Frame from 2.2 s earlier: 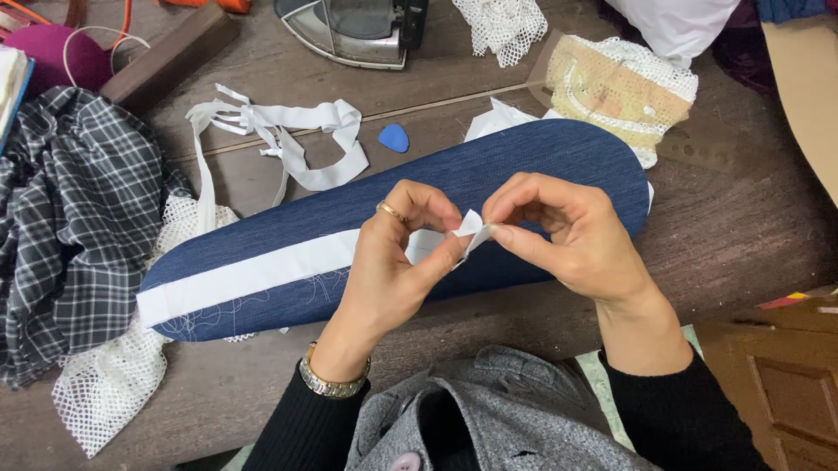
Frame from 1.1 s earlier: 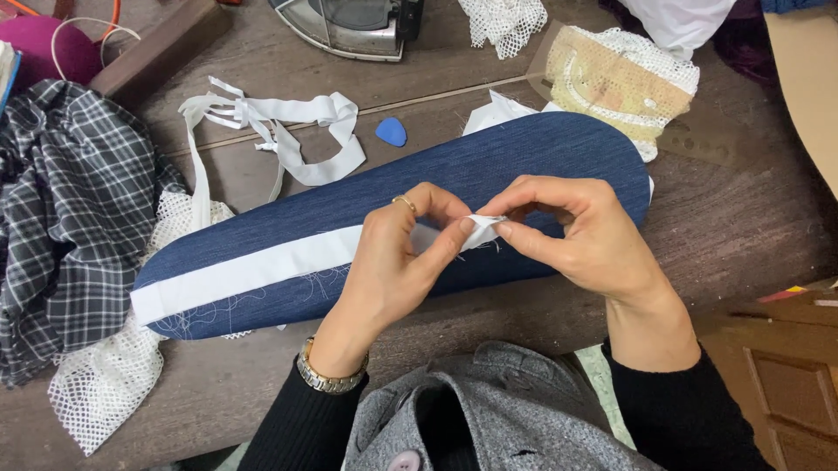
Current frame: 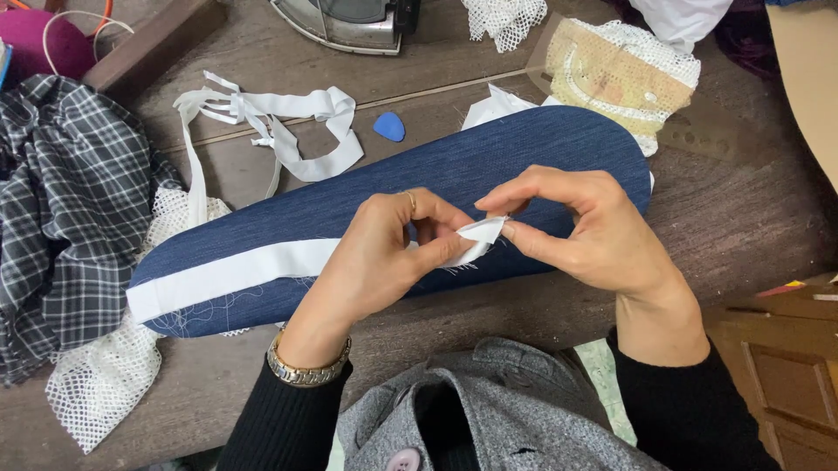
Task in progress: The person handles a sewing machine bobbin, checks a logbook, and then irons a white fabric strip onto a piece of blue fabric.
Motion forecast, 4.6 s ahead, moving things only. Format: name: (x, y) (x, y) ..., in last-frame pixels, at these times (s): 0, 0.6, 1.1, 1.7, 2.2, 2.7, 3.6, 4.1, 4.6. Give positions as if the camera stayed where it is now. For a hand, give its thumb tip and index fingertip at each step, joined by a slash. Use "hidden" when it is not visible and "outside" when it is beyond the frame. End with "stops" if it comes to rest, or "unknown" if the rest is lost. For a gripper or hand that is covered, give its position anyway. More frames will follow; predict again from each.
long white fabric strip: (312, 258) (314, 260) (314, 258) (313, 256) (314, 257) (325, 260) (331, 271) (329, 272) (324, 281)
left hand: (461, 245)/(471, 237) (469, 234)/(469, 234) (467, 238)/(464, 233) (466, 237)/(468, 233) (472, 237)/(465, 239) (482, 249)/(468, 205) (473, 243)/(457, 232) (465, 238)/(446, 243) (447, 241)/(442, 233)
right hand: (502, 226)/(484, 209) (499, 224)/(482, 208) (488, 242)/(470, 209) (489, 239)/(474, 232) (481, 232)/(485, 235) (505, 214)/(507, 214) (520, 207)/(525, 202) (515, 202)/(525, 201) (504, 195)/(511, 195)

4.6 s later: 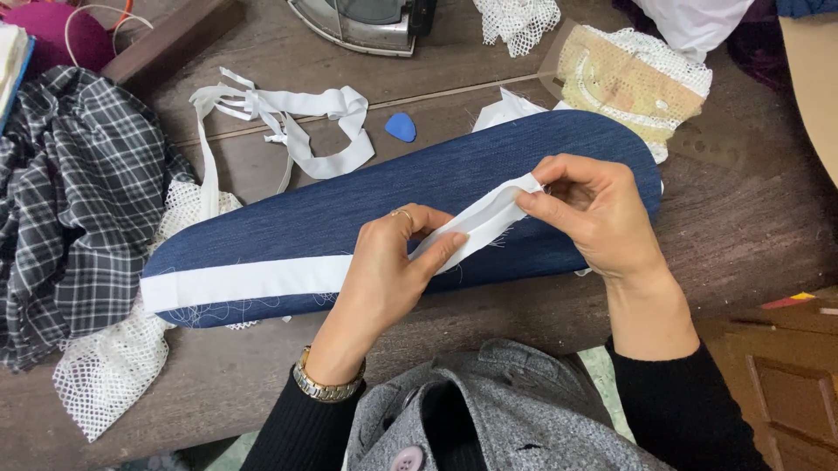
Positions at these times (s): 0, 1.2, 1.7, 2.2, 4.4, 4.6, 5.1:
long white fabric strip: (338, 273) (314, 272) (333, 268) (345, 246) hidden (342, 245) (355, 247)
steam iron with red knob: (367, 20) (367, 20) (367, 20) (367, 20) outside outside (730, 181)
left hand: (461, 238)/(455, 230) (421, 227)/(412, 212) (446, 251)/(444, 244) (474, 268)/(469, 215) unknown
right hand: (517, 195)/(524, 195) (507, 212)/(506, 215) (509, 209)/(509, 215) (521, 192)/(541, 208) outside outside (758, 168)/(747, 148)

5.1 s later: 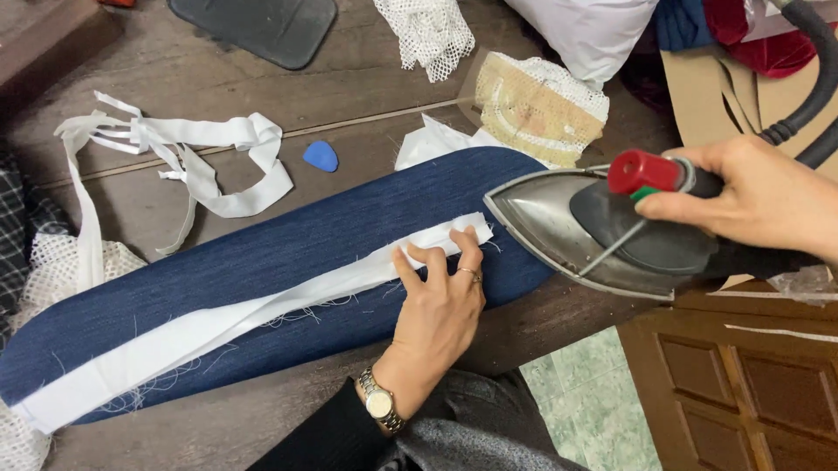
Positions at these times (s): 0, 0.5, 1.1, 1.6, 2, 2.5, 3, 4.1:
long white fabric strip: (268, 307) (268, 310) (260, 312) (257, 320) (272, 309) (268, 297) (232, 311) (252, 306)
steam iron with red knob: (622, 229) (592, 243) (536, 245) (513, 258) (518, 268) (517, 273) (510, 263) (511, 262)
left hand: (478, 286)/(469, 229) (481, 287)/(468, 232) (443, 293)/(428, 256) (242, 320)/(216, 293) (114, 387)/(88, 385) (76, 329)/(62, 318) (350, 280)/(359, 271) (379, 281)/(356, 259)
right hand: (644, 207)/(635, 185) (620, 247)/(611, 218) (583, 255)/(575, 223) (573, 257)/(564, 211) (576, 248)/(567, 206) (576, 244)/(565, 209) (577, 245)/(574, 209) (575, 253)/(574, 217)

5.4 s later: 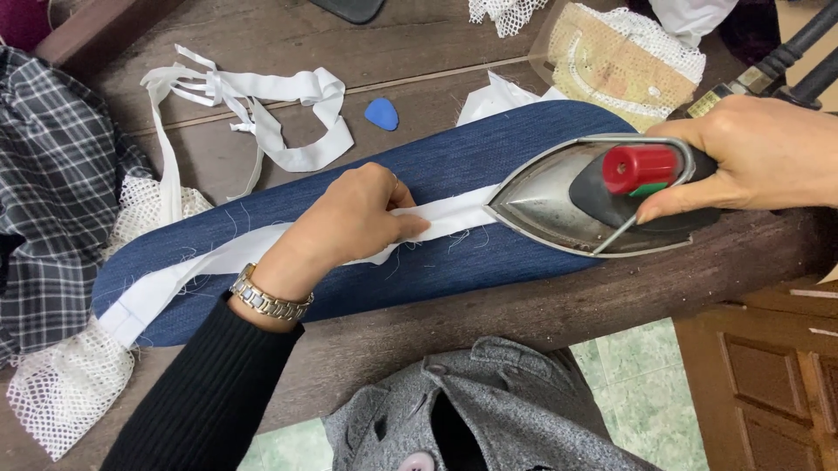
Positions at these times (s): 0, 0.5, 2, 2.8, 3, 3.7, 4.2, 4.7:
long white fabric strip: (295, 238) (288, 240) (334, 237) (283, 228) (281, 228) (271, 234) (291, 242) (291, 243)
steam iron with red knob: (605, 192) (563, 191) (541, 187) stops
left hand: (422, 229)/(410, 235) (414, 225)/(394, 230) (329, 252)/(337, 235) (334, 259)/(341, 249) (335, 259)/(341, 249) (360, 242)/(337, 259) (372, 256)/(385, 226) (380, 273)/(393, 232)
right hand: (646, 219)/(639, 172) (593, 220)/(610, 168) (588, 198)/(587, 156) (593, 193)/(592, 153) (594, 190)/(586, 149) (593, 197)/(594, 155) (589, 203)/(592, 157) (589, 207)/(584, 165)

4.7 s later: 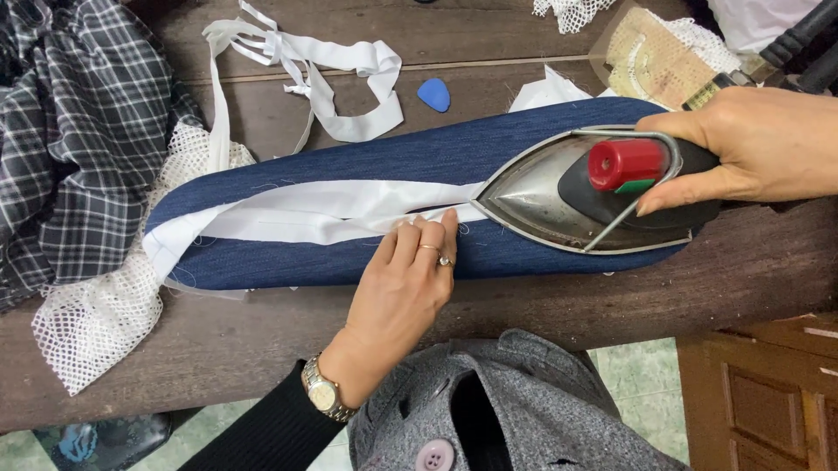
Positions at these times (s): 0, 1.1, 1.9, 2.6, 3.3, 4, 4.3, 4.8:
long white fabric strip: (351, 209) (351, 202) (332, 194) (336, 195) (345, 212) (333, 207) stops
left hand: (433, 251)/(453, 211) (392, 204)/(416, 220) (400, 201)/(426, 170) (429, 205)/(422, 184) (432, 214)/(413, 221) (420, 203)/(397, 212) (419, 204)/(404, 207) (394, 194)/(401, 205)

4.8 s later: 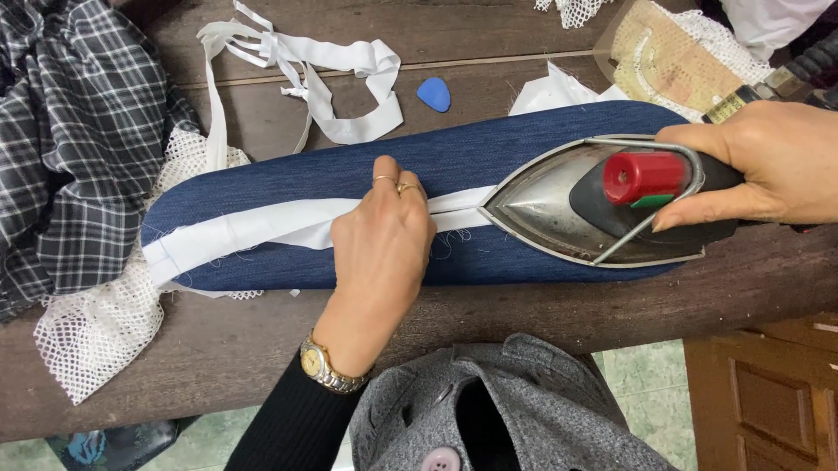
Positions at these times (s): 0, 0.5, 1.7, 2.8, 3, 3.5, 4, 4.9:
long white fabric strip: (330, 212) (325, 211) (317, 214) (361, 211) (352, 206) (348, 212) (348, 212) (361, 208)
steam iron with red knob: (609, 200) (609, 200) (566, 203) stops
left hand: (396, 201)/(403, 212) (390, 201)/(396, 211) (399, 193)/(391, 210) (368, 231)/(362, 222) (350, 222)/(359, 217) (341, 235)/(356, 222) (348, 241)/(357, 227) (366, 222)/(363, 170)
right hand: (666, 224)/(667, 172) (667, 227)/(664, 171) (613, 231)/(636, 170) (604, 223)/(631, 167) (605, 223)/(634, 169) (608, 222)/(627, 170) (609, 222)/(622, 170) (607, 228)/(634, 175)

